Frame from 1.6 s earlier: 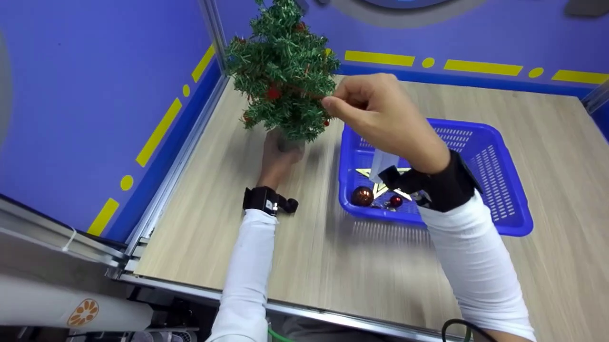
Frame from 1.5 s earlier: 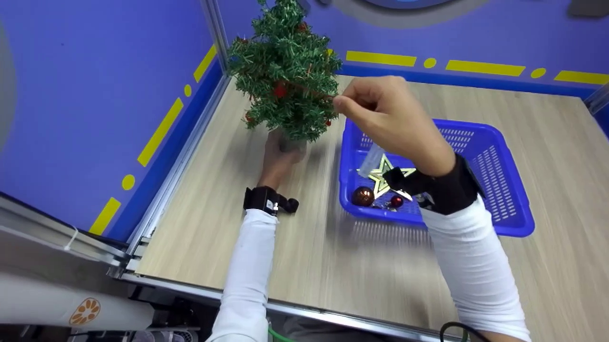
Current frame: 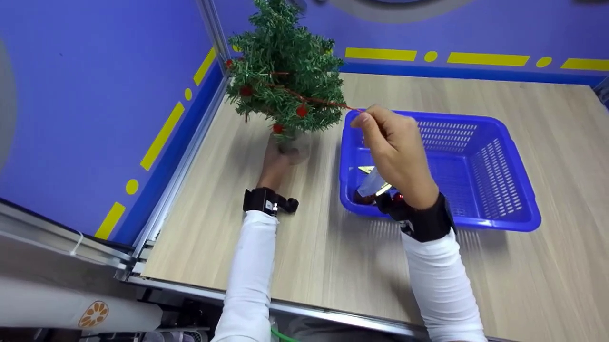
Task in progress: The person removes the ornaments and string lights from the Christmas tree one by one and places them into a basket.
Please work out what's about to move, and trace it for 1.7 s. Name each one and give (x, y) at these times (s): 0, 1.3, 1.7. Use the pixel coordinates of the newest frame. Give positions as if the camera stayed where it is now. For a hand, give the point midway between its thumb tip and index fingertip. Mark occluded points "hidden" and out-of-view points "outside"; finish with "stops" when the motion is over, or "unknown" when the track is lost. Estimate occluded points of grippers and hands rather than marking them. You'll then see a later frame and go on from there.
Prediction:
red string lights with battery box: (319, 102) (303, 128) (308, 129)
right hand: (361, 127) (332, 159) (340, 154)

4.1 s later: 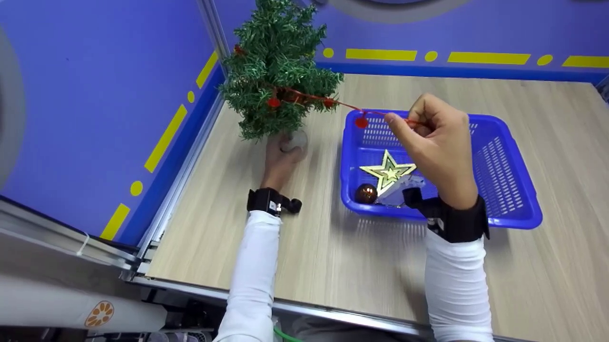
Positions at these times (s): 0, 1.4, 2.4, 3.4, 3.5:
red string lights with battery box: (333, 103) (313, 120) (307, 127) (318, 120) (318, 120)
right hand: (404, 128) (357, 152) (339, 164) (347, 147) (347, 145)

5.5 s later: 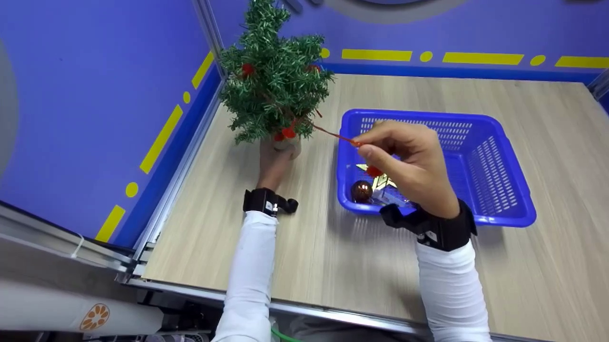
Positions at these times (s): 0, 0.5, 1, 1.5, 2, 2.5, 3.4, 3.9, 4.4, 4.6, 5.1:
red string lights with battery box: (328, 132) (324, 127) (332, 108) (328, 126) (327, 136) (318, 129) (312, 127) (289, 155) (291, 158) (293, 161) (272, 153)
right hand: (362, 152) (366, 147) (381, 128) (368, 140) (363, 151) (354, 161) (334, 148) (307, 174) (312, 179) (314, 181) (295, 183)

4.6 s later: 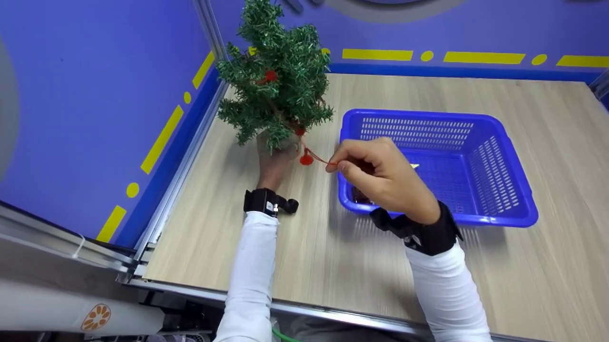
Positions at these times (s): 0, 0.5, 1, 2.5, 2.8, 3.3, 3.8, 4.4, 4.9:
small green Christmas tree: (275, 80) (282, 79) (289, 80) (295, 79) (295, 80) (294, 80) (297, 81) (293, 82) (299, 83)
red string lights with battery box: (316, 156) (298, 150) (267, 158) (289, 146) (265, 154) (270, 167) (261, 152) (248, 150) (227, 147)
right hand: (339, 173) (326, 176) (292, 187) (314, 171) (272, 168) (275, 187) (269, 170) (257, 169) (228, 161)

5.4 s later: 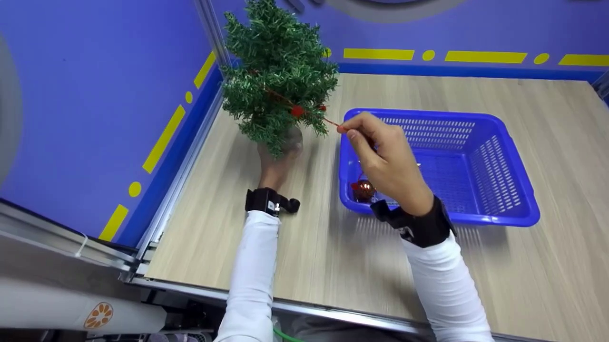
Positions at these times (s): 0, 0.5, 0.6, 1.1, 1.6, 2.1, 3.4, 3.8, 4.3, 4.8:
small green Christmas tree: (279, 79) (282, 79) (282, 79) (282, 78) (288, 79) stops
red string lights with battery box: (335, 125) (317, 143) (318, 143) (314, 135) (276, 154) (276, 149) (285, 141) (275, 138) (265, 144) (268, 143)
right hand: (345, 136) (330, 152) (331, 153) (319, 151) (283, 169) (276, 166) (287, 161) (278, 160) (265, 168) (267, 168)

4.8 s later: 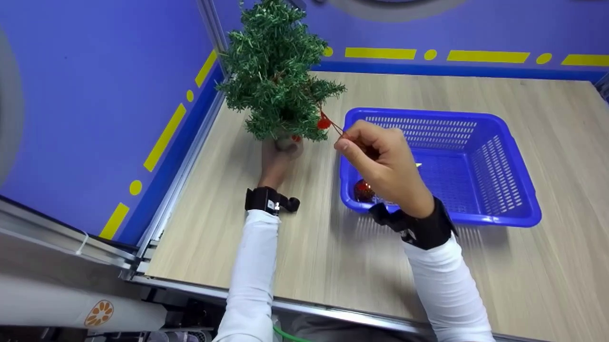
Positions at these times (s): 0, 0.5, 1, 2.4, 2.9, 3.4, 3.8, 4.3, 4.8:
red string lights with battery box: (336, 128) (335, 112) (364, 87) (350, 122) (341, 138) (324, 151) (325, 153) (328, 158) (322, 158)
right hand: (343, 151) (349, 139) (374, 102) (365, 138) (368, 154) (339, 160) (340, 161) (338, 167) (330, 164)

